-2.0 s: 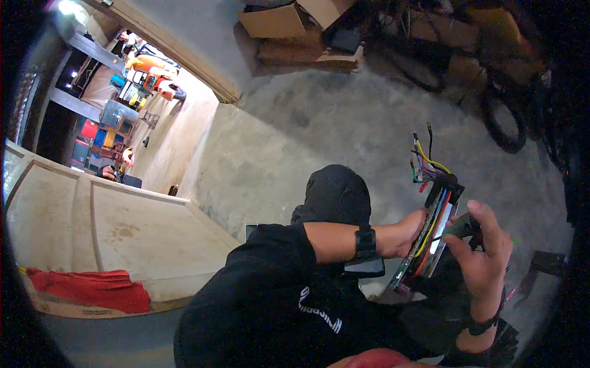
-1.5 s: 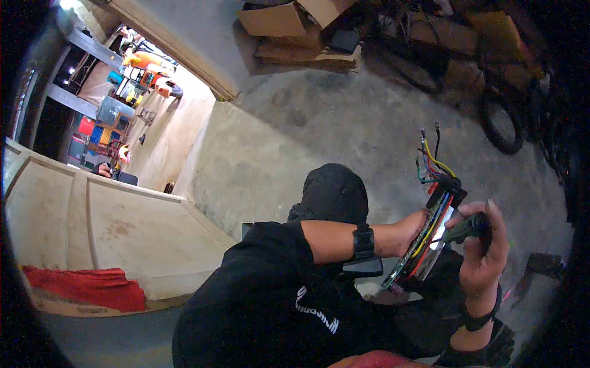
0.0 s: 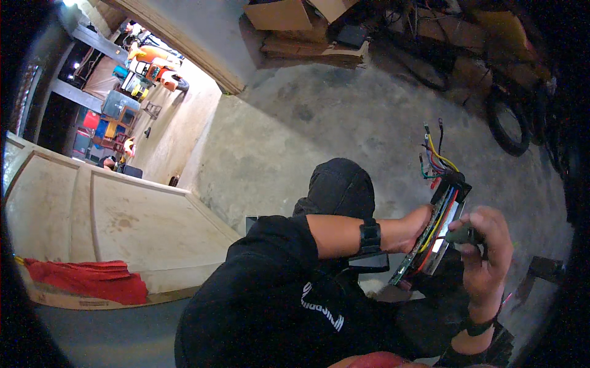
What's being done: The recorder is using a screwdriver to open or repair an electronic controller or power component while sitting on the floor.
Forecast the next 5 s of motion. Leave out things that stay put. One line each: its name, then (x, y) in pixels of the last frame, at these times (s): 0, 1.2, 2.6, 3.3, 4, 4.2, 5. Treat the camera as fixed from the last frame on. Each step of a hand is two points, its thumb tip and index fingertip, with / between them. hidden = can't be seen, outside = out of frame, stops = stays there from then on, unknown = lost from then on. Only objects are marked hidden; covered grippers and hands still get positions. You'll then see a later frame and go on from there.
controller circuit board with colored wires: (433, 229) (433, 228) (420, 236) (398, 240) (407, 233) (412, 243) (410, 201)
green-handled screwdriver: (458, 236) (465, 235) (462, 223) (457, 211) (469, 220) (459, 222) (473, 217)
left hand: (449, 209)/(448, 220) (445, 209)/(453, 224) (442, 210)/(449, 231) (431, 207)/(430, 224) (435, 199)/(438, 219) (444, 236)/(446, 228) (418, 172)/(429, 192)
right hand: (462, 244)/(473, 215) (471, 243)/(479, 212) (457, 238)/(458, 197) (439, 223)/(470, 186) (456, 234)/(469, 195) (449, 237)/(461, 194) (479, 194)/(477, 194)

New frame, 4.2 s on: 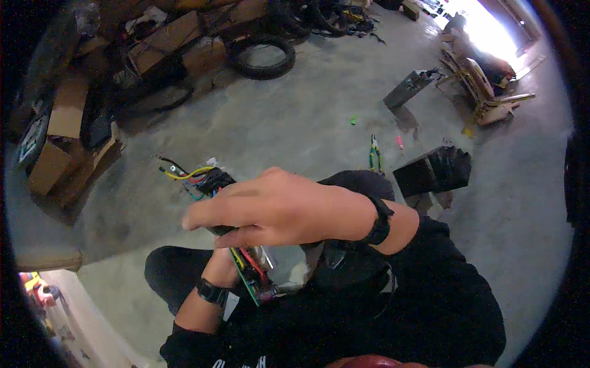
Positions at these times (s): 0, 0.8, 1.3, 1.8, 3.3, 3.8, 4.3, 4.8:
controller circuit board with colored wires: (245, 253) (214, 226) (197, 253) (202, 243) (218, 271) (225, 266) (216, 270) (258, 243)
green-handled screwdriver: (222, 230) (290, 157) hidden hidden (279, 224) (310, 220) (303, 248) (292, 223)
left hand: (257, 222)/(260, 208) (193, 205)/(220, 203) (186, 252)/(207, 245) (184, 251)/(203, 240) (216, 269)/(235, 255) (212, 277)/(233, 263) (206, 279)/(225, 269) (243, 237)/(263, 234)
right hand: (232, 245)/(196, 215) (275, 138)/(274, 140) (273, 201)/(281, 193) (268, 202)/(272, 198) (254, 191)/(254, 194) (297, 178)/(291, 177) (275, 210)/(272, 208) (275, 193)/(273, 192)

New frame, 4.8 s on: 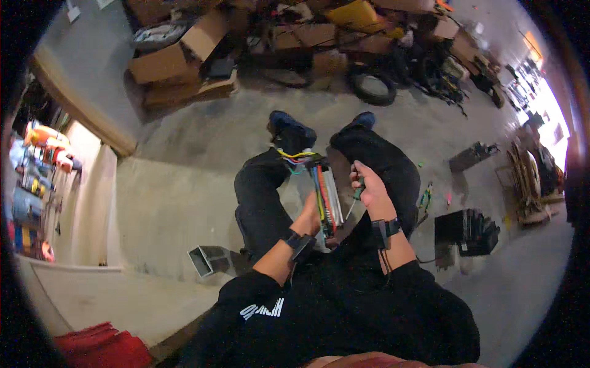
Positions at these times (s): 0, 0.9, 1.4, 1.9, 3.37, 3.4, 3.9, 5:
green-handled screwdriver: (358, 193) (346, 196) (337, 210) (332, 211) (347, 193) stops
right hand: (357, 164)/(355, 164) (336, 196)/(338, 191) (331, 215)/(335, 206) (334, 214)/(332, 207) (348, 195)/(359, 170) (348, 195)/(358, 172) (349, 192)/(361, 171) (351, 191)/(362, 170)

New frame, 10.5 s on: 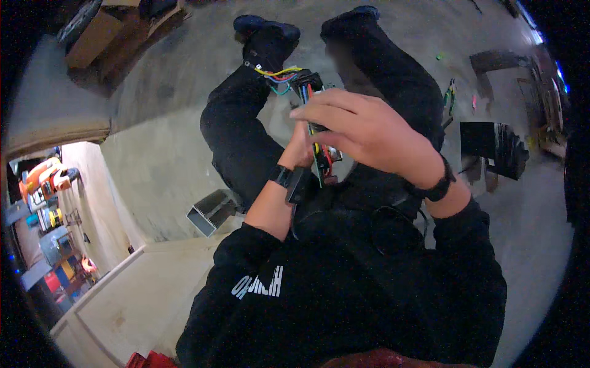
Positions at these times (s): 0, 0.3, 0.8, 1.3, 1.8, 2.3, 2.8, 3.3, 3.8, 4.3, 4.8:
green-handled screwdriver: (318, 126) (317, 125) (315, 124) (313, 133) (319, 127) (312, 131) (325, 117) (308, 112) (326, 123) (323, 120) (303, 129)
right hand: (327, 142)/(304, 107) (319, 137)/(300, 99) (321, 125)/(300, 97) (327, 138)/(298, 111) (327, 130)/(301, 109) (324, 141)/(298, 113) (330, 128)/(309, 100) (312, 124)/(297, 94) (325, 132)/(307, 109) (322, 131)/(306, 110) (309, 140)/(295, 122)

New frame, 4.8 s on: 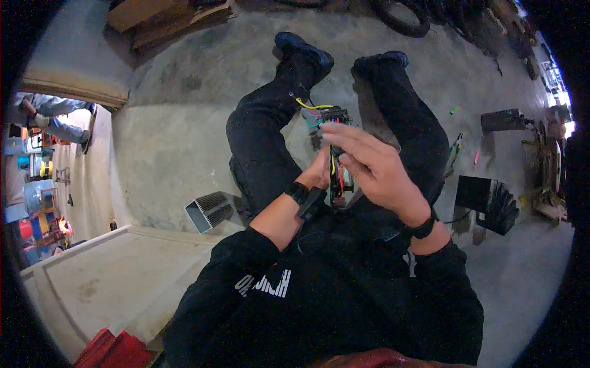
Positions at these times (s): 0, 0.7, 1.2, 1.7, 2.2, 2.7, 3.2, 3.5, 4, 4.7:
controller circuit board with colored wires: (337, 160) (342, 160) (336, 157) (338, 157) (343, 160) (353, 156) (351, 151) (352, 157) (348, 150) (344, 159)
green-handled screwdriver: (338, 150) (354, 145) (355, 145) (350, 145) (364, 152) (374, 158) (365, 167) (365, 167) (359, 160) (361, 161)
left hand: (342, 139)/(358, 143) (346, 134)/(361, 137) (339, 136)/(348, 142) (342, 138)/(354, 140) (341, 142)/(355, 143) (346, 142)/(356, 150) (347, 137)/(359, 145) (347, 137)/(359, 145) (339, 134)/(355, 140) (352, 147)/(365, 147)
right hand: (341, 161)/(334, 142) (353, 149)/(344, 128) (351, 149)/(348, 132) (355, 149)/(342, 122) (343, 155)/(341, 131) (366, 157)/(377, 132) (382, 175)/(375, 162) (381, 176)/(376, 161) (378, 174)/(364, 155) (363, 169)/(343, 147)

